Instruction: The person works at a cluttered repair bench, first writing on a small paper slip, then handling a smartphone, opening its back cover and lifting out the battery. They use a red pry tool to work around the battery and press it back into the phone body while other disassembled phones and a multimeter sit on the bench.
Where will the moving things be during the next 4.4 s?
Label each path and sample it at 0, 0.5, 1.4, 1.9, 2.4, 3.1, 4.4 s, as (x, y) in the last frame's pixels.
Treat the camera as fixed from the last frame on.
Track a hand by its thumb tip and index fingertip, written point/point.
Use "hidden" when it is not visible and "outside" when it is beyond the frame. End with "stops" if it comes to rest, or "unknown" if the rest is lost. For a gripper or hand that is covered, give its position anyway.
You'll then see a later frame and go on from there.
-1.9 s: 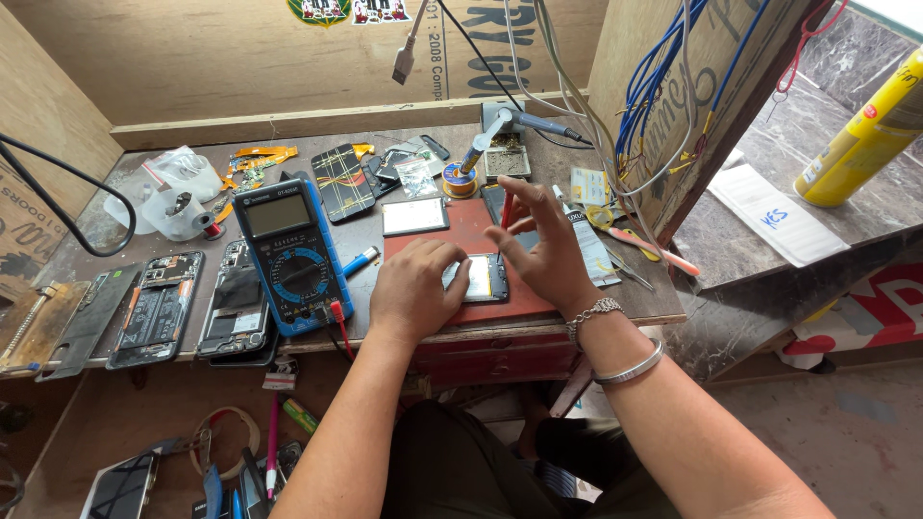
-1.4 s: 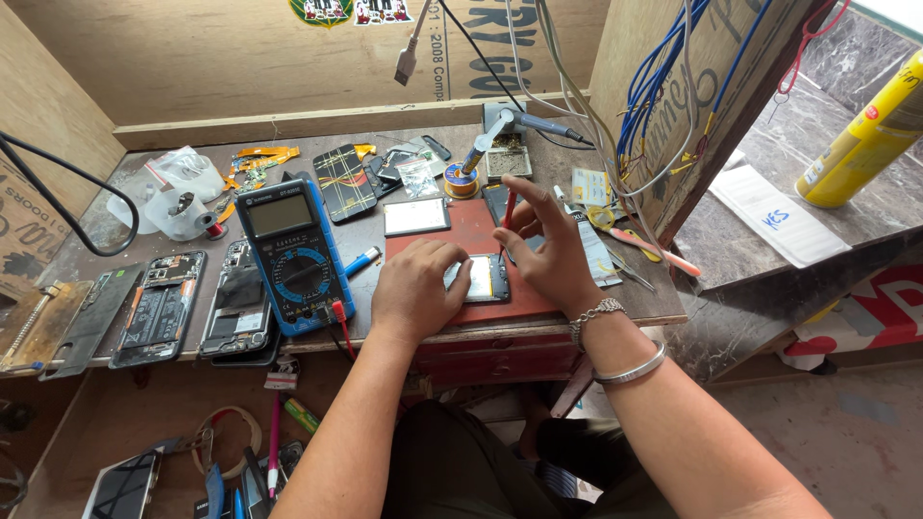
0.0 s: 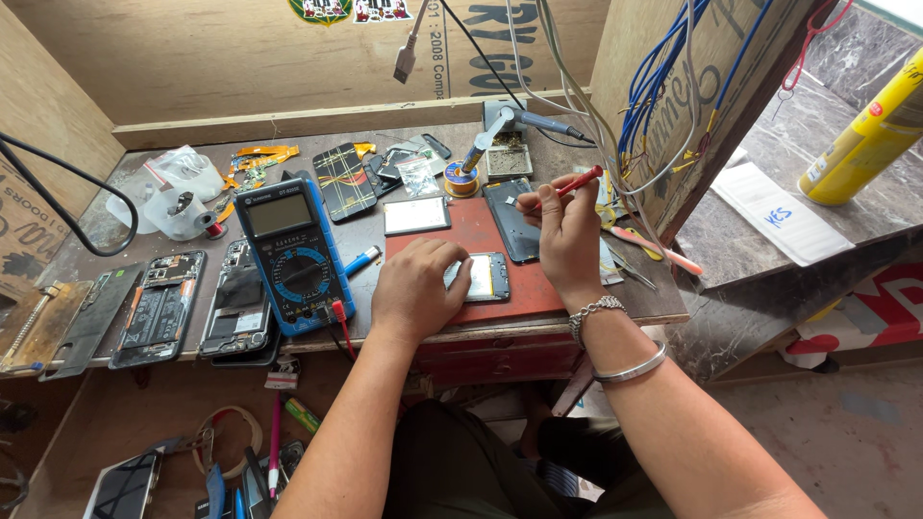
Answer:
small red screwdriver: (562, 190) (506, 213) (497, 226) (496, 225) (500, 224) stops
right hand: (545, 188)/(552, 189) (496, 232)/(519, 162) (482, 247)/(495, 187) (487, 247)/(491, 193) (485, 247)/(495, 187) (490, 247)/(497, 189) (494, 240)/(502, 184)

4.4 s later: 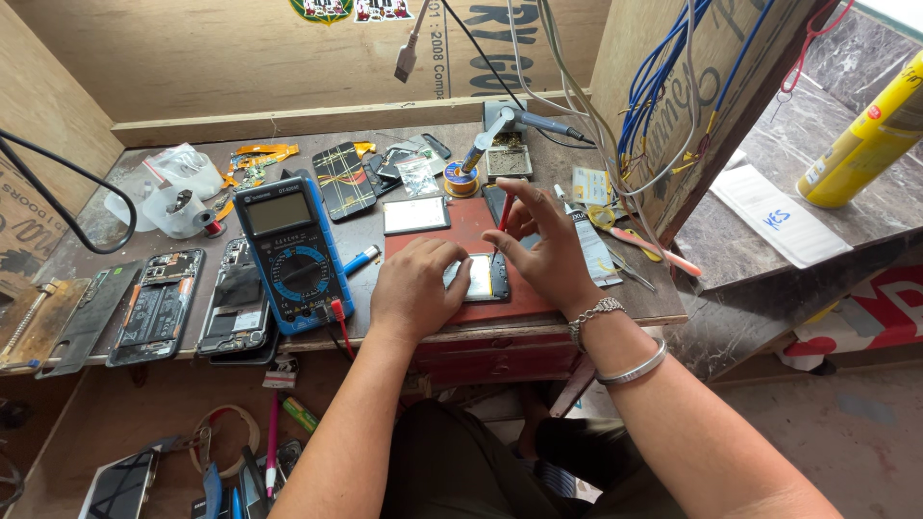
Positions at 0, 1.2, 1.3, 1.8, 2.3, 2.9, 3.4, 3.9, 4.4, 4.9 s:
small red screwdriver: (503, 222) (530, 197) (546, 193) (566, 189) (524, 214) (520, 220) (508, 233) (510, 233) (513, 228) (517, 225)
right hand: (492, 241)/(501, 185) (513, 218)/(543, 158) (523, 203)/(536, 174) (545, 189)/(550, 191) (511, 236)/(546, 164) (510, 238)/(529, 175) (498, 248)/(501, 200) (506, 243)/(504, 198) (505, 240)/(514, 192) (504, 238)/(519, 187)

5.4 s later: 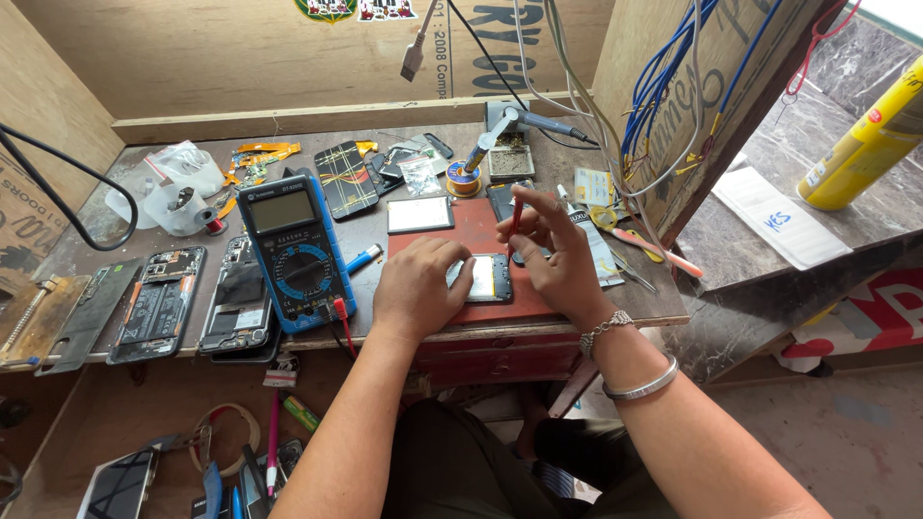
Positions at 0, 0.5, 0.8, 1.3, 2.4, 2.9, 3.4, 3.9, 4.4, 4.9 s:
small red screwdriver: (513, 226) (516, 224) (523, 221) (567, 200) (530, 225) (526, 228) (514, 244) (520, 235) stops
right hand: (514, 237)/(516, 187) (508, 240)/(522, 182) (524, 236)/(536, 175) (551, 199)/(552, 198) (519, 242)/(547, 179) (513, 248)/(531, 191) (516, 256)/(514, 208) (509, 252)/(522, 201) (514, 253)/(524, 200) (525, 249)/(533, 198)

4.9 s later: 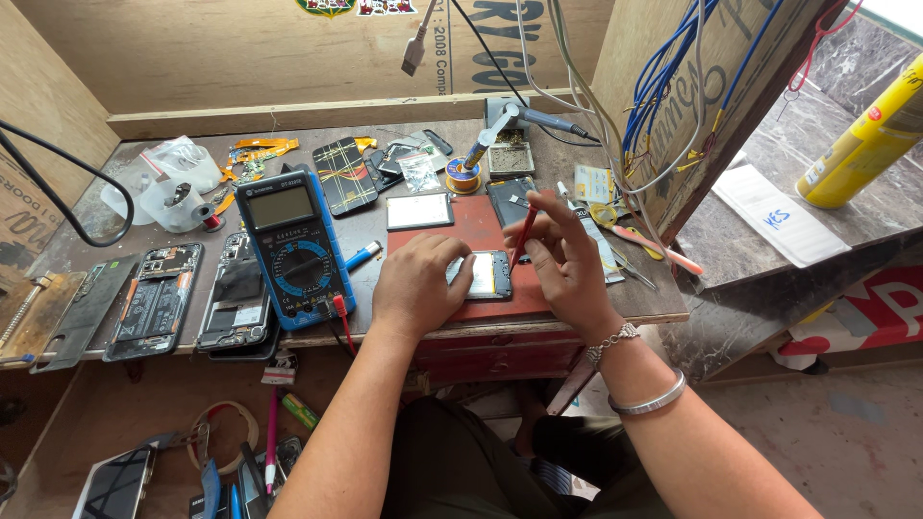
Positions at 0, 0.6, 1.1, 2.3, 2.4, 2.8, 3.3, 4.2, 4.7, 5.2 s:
small red screwdriver: (524, 235) (520, 232) (561, 206) (524, 236) (525, 233) (527, 230) (552, 211) (579, 210) (528, 236) (517, 244)
right hand: (522, 246)/(530, 195) (513, 254)/(529, 191) (547, 216)/(580, 165) (518, 252)/(529, 197) (516, 252)/(533, 195) (516, 249)/(536, 189) (542, 231)/(582, 172) (561, 208)/(564, 202) (516, 257)/(541, 185) (507, 266)/(523, 201)

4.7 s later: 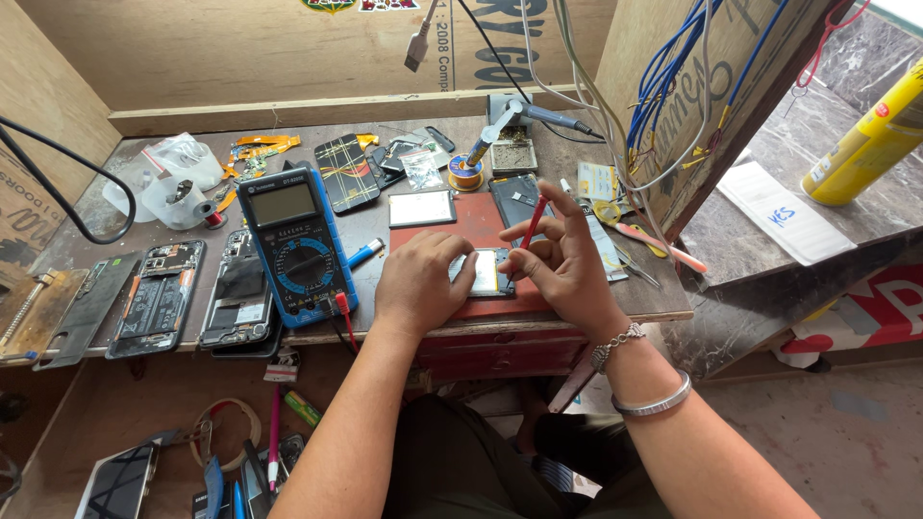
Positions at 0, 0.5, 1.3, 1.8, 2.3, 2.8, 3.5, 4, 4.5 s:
small red screwdriver: (529, 234) (518, 241) (511, 249) (514, 252) (516, 253) (513, 252) (516, 248) (516, 249) (571, 207)
right hand: (517, 254)/(542, 182) (509, 263)/(525, 198) (498, 274)/(507, 217) (502, 270)/(509, 215) (510, 273)/(511, 216) (509, 276)/(518, 216) (510, 273)/(523, 210) (504, 275)/(519, 204) (548, 217)/(570, 179)

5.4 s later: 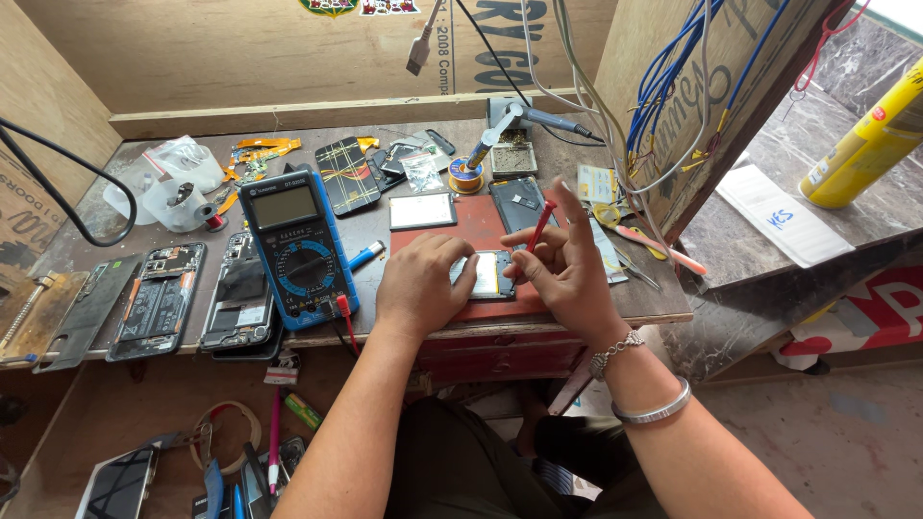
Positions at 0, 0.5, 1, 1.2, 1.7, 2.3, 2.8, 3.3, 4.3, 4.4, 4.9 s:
small red screwdriver: (535, 238) (534, 242) (529, 245) (521, 253) (522, 252) (527, 251) (525, 252) (526, 250) (530, 245) (541, 237) (584, 213)
right hand: (523, 257)/(558, 185) (520, 258)/(544, 195) (517, 264)/(536, 200) (505, 271)/(524, 216) (514, 270)/(520, 217) (517, 265)/(527, 210) (525, 263)/(528, 211) (517, 268)/(530, 210) (527, 262)/(543, 197) (536, 252)/(560, 189) (568, 210)/(570, 210)

